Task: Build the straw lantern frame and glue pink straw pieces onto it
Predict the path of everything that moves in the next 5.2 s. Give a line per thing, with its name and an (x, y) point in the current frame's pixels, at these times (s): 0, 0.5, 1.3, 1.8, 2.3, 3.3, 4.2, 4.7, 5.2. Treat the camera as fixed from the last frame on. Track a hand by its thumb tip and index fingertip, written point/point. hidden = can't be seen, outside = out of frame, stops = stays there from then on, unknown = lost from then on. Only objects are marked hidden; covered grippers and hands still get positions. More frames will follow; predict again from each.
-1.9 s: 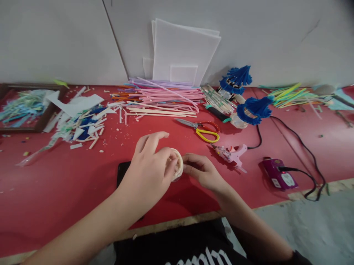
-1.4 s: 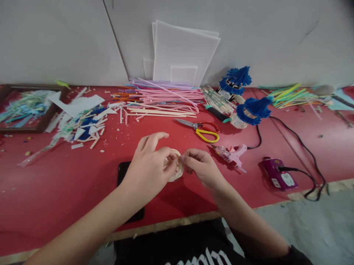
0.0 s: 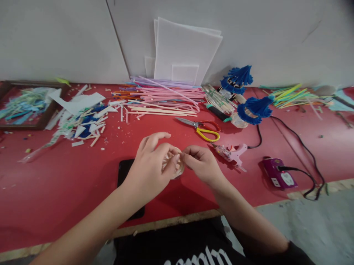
cream and pink straw lantern frame: (176, 163) (170, 165) (163, 148) (166, 146) (164, 146) (163, 145) (163, 139) stops
left hand: (174, 155)/(175, 153) (173, 181)/(158, 145) (164, 160)/(158, 141) (169, 160)/(159, 139) (160, 155)/(153, 146) (162, 154)/(158, 143) (162, 170)/(161, 166) (137, 164)/(146, 166) unknown
right hand: (179, 154)/(183, 162) (183, 155)/(184, 156) (180, 152)/(182, 152) (174, 152)/(177, 159) (172, 151)/(177, 158) (169, 150)/(173, 160) (159, 167)/(160, 158) (160, 184)/(153, 170) (243, 154)/(231, 145)

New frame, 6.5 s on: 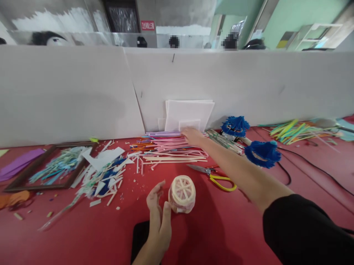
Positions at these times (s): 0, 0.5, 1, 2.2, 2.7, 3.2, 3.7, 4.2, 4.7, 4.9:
bundle of pink straws: (176, 146) (176, 146) hidden (171, 138) (169, 147) (165, 153) (167, 151) (158, 163) (162, 167) (162, 167)
left hand: (165, 201)/(159, 187) (160, 189)/(161, 188) (165, 198)/(161, 187) (156, 160)/(154, 157) (152, 146)/(140, 145) (118, 145)/(121, 149) (156, 152)/(156, 153) (138, 165)/(142, 162) (149, 160)/(154, 157) (149, 162)/(153, 156)
right hand: (179, 140)/(178, 135) (173, 147)/(171, 141) unknown

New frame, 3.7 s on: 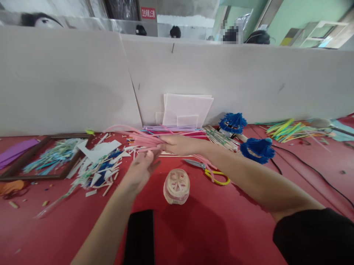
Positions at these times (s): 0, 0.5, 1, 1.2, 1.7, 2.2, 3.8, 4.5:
cream and pink straw lantern frame: (176, 186) (176, 186) (176, 186) (176, 186) (176, 186) (176, 186) (176, 186) (176, 175)
bundle of pink straws: (161, 144) (152, 157) (157, 161) (157, 161) (158, 163) (158, 163) (210, 129) (210, 197)
left hand: (151, 146)/(151, 147) (133, 158)/(137, 155) (145, 154)/(149, 151) (145, 157)/(148, 151) (148, 159)/(150, 152) (148, 158)/(150, 153) (127, 177)/(119, 165) (181, 188)/(165, 160)
right hand: (156, 149)/(161, 152) (170, 137)/(173, 139) (174, 133)/(175, 129) (174, 133)/(175, 128) (172, 133)/(173, 128) (173, 126)/(168, 125) (202, 129)/(203, 134) (204, 184)/(199, 190)

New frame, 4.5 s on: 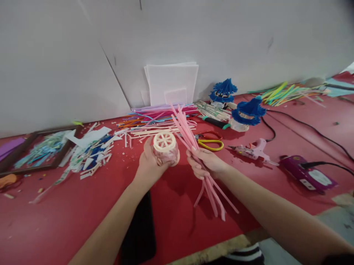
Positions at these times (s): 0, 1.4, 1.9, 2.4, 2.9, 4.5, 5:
bundle of pink straws: (199, 160) (177, 195) (174, 197) (174, 199) (173, 197) (170, 195) (160, 144)
pink straw: hidden hidden hidden hidden (185, 172) (182, 190) (209, 179)
left hand: (172, 159)/(153, 136) (190, 178)/(189, 185) (188, 176)/(189, 181) (189, 175)/(187, 181) (190, 177)/(189, 177) (183, 172)/(183, 178) unknown
right hand: (191, 148)/(188, 156) (183, 167)/(183, 166) (189, 156)/(188, 156) (191, 153)/(191, 157) (187, 157)/(189, 159) (188, 164)/(190, 164) (193, 150)/(195, 156)

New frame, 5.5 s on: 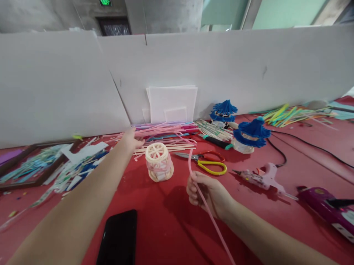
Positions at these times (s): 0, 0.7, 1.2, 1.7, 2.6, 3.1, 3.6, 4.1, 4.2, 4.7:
bundle of pink straws: (154, 132) (154, 133) (155, 140) stops
pink straw: (208, 209) (207, 212) (207, 213) (175, 212) (149, 235) (151, 236) (144, 217) (159, 227) (156, 229) (161, 226)
yellow and red scissors: (202, 160) (202, 160) (202, 160) (202, 160) (202, 160) (203, 161) (219, 193) (210, 212) (210, 213) (213, 215)
black smartphone: (118, 239) (118, 239) (118, 239) (114, 262) (84, 257) stops
left hand: (136, 124)/(139, 126) (128, 131)/(132, 132) (123, 175)/(126, 173) (127, 232)/(121, 208) (165, 203)/(160, 202) (158, 206)/(157, 200) (150, 197)/(149, 192) (158, 204)/(159, 186) (159, 206)/(160, 188) (163, 219)/(167, 189)
right hand: (190, 176)/(196, 185) (189, 178)/(194, 185) (189, 179)/(195, 185) (190, 177)/(195, 180) (200, 171)/(197, 170) (207, 164)/(207, 158) (210, 201)/(220, 193) (206, 223)/(211, 208) (206, 224)/(212, 210) (210, 231)/(218, 214)

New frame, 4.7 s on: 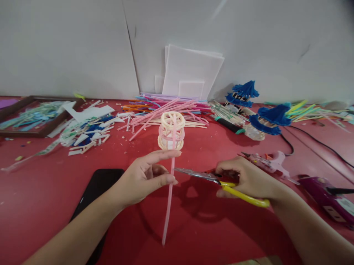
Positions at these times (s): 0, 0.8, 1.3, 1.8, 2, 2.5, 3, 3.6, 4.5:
pink straw: (171, 184) (168, 191) (158, 213) (161, 222) (162, 223) (178, 200) (176, 196) (174, 200) (170, 166)
cut pink straw piece: hidden hidden (175, 148) (187, 179) (191, 184) (198, 184) (177, 195) (179, 201) (172, 169)
yellow and red scissors: (222, 182) (220, 189) (227, 182) (210, 150) stops
left hand: (176, 178)/(178, 155) (175, 184)/(181, 157) (173, 186)/(180, 156) (181, 206)/(189, 200) (183, 209)/(191, 205) (182, 171)/(176, 150) (179, 165)/(169, 161) (177, 162)/(167, 160) (169, 152)/(167, 161)
right hand: (214, 195)/(222, 183) (213, 187)/(225, 192) (207, 181)/(221, 182) (212, 157)/(216, 151) (219, 165)/(212, 157) (195, 177)/(193, 183) (172, 180)/(173, 186) (170, 186)/(174, 197) (177, 180)/(174, 192)

